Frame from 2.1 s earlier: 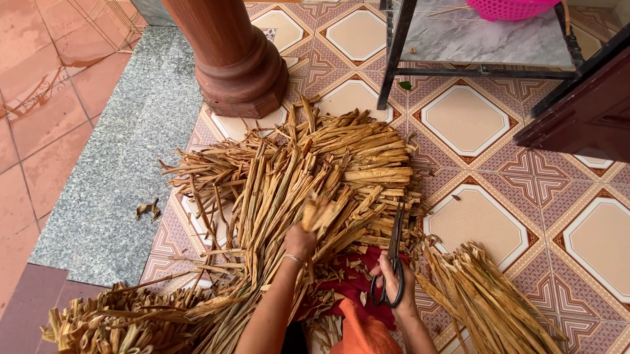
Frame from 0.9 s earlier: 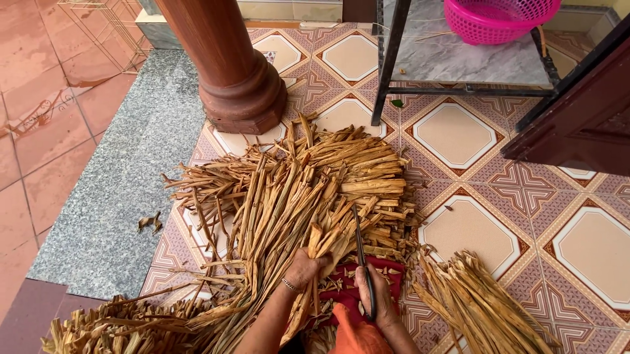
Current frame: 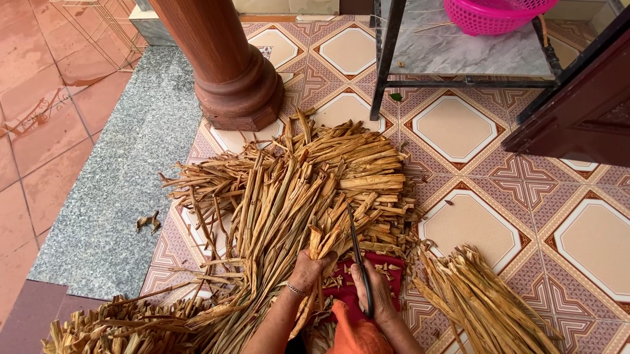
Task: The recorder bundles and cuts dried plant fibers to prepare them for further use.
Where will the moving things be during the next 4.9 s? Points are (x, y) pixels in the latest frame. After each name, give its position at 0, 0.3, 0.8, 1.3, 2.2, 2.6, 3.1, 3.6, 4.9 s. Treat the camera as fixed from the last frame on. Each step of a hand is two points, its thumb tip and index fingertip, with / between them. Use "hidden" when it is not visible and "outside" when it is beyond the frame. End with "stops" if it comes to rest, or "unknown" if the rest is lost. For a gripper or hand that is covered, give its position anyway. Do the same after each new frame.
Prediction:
black scissors: (360, 265) (378, 266) (380, 282) (386, 277) (364, 260) (354, 264) (375, 263) (373, 267) (364, 264)
small bunch of dried stalks: (316, 254) (306, 244) (330, 245) (328, 247) (312, 258) (308, 253) (286, 239) (307, 215) (315, 242)
left hand: (335, 256)/(335, 255) (318, 240)/(313, 230) (334, 246)/(332, 244) (329, 252)/(326, 250) (326, 267)/(326, 262) (324, 252)/(325, 251) (303, 240)/(299, 235) (311, 226)/(308, 223) (328, 249)/(330, 245)
right hand: (357, 265)/(356, 268) (372, 263)/(370, 277) (375, 278)/(376, 298) (384, 275)/(378, 289) (361, 265)/(362, 259) (352, 270)/(351, 267) (371, 264)/(364, 263) (371, 268)/(365, 271) (360, 270)/(363, 258)

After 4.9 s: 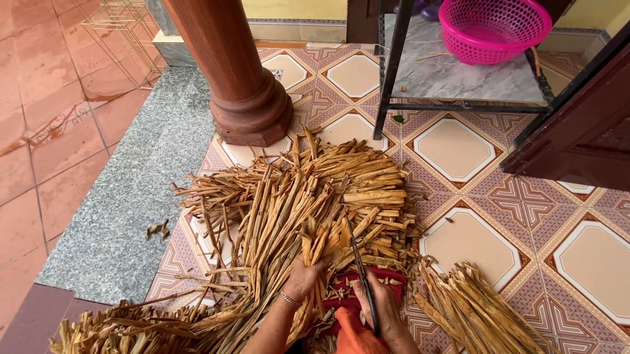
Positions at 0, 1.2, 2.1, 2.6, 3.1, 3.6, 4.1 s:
black scissors: (361, 274) (344, 211) (361, 320) (339, 312) (326, 314) (320, 304) outside
small bunch of dried stalks: (315, 252) (207, 220) hidden hidden (248, 126) (256, 110) (118, 134)
left hand: (327, 259)/(329, 255) (231, 213)/(232, 199) unknown
right hand: (357, 280)/(361, 270) (315, 239)/(321, 207) (353, 332)/(354, 323) (330, 347)/(352, 297) (312, 339)/(333, 299) (307, 314)/(321, 301) outside

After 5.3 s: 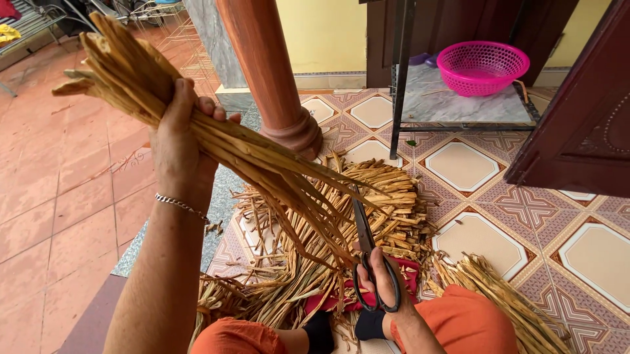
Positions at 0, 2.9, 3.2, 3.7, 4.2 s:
black scissors: (368, 251) (365, 295) (379, 284) (361, 283) (356, 283)
small bunch of dried stalks: (217, 138) (198, 230) (212, 196) (232, 185) (287, 238)
left hand: (181, 80)/(191, 83) (125, 198)/(154, 197) (188, 162)/(197, 149) (237, 161)/(225, 150) (299, 239)/(298, 237)
right hand: (379, 251)/(355, 245) (377, 313)/(351, 306) (380, 287)/(364, 287) (360, 303)/(371, 281) (352, 305)/(364, 286)

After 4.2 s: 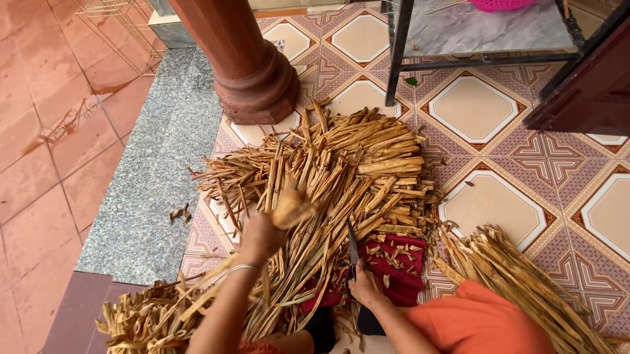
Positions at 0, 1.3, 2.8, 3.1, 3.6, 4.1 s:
small bunch of dried stalks: (266, 231) (293, 250) (302, 251) (303, 246) (326, 242) (367, 227)
single dried stalk: hidden hidden hidden hidden (293, 212) (297, 262)
left hand: (281, 230)/(280, 226) (315, 252)/(315, 243) (309, 234)/(312, 210) (297, 219)/(307, 203) (312, 217)/(296, 204) (248, 207)/(264, 195)
right hand: (351, 282)/(362, 258) (355, 254)/(357, 249) (300, 242)/(302, 227) (293, 243)/(307, 214) (304, 237)/(306, 217) (359, 205)/(359, 206)

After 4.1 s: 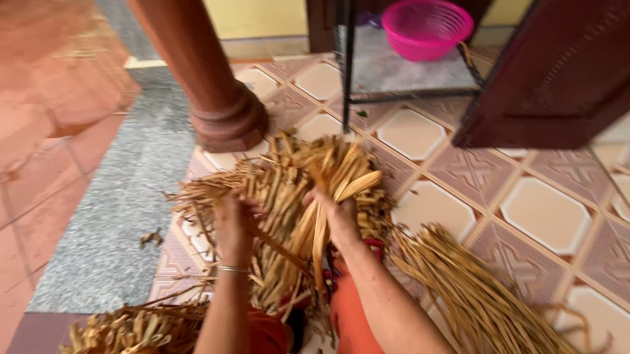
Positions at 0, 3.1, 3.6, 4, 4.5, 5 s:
large bundle of dried stalks: (472, 293) (507, 321) (501, 327) (501, 329) (481, 297) (458, 218)
single dried stalk: (271, 243) hidden hidden hidden (224, 258) (217, 238)
right hand: (321, 193)/(321, 196) (432, 273)/(453, 232) (421, 273)/(444, 241) (432, 266)/(445, 268) (459, 247)/(464, 238) (444, 183)/(431, 143)

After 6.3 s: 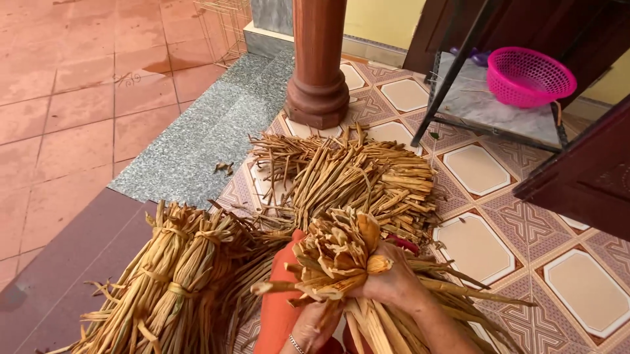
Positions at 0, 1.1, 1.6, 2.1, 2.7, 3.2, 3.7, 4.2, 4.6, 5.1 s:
large bundle of dried stalks: (369, 290) (361, 288) (365, 280) (361, 281) (347, 268) (360, 227) (408, 62) (293, 252) (295, 276) (313, 285)
single dried stalk: hidden hidden hidden hidden (378, 243) (442, 192) (591, 171) (458, 312) (418, 350) outside
left hand: (314, 274)/(319, 257) (354, 297)/(354, 267) (361, 296)/(363, 286) (340, 330)/(345, 318) (337, 276)/(344, 267) (350, 194)/(350, 181) outside (354, 251)/(347, 210) (371, 304)/(366, 244) (390, 300)/(377, 247)
right hand: (332, 293)/(342, 251) (330, 306)/(369, 240) (376, 274)/(384, 236) (371, 304)/(380, 248) (386, 250)/(382, 225) (472, 206)/(459, 187) (554, 192)/(582, 144) (415, 303)/(405, 290) (383, 315)/(395, 308) (403, 325)/(408, 309)

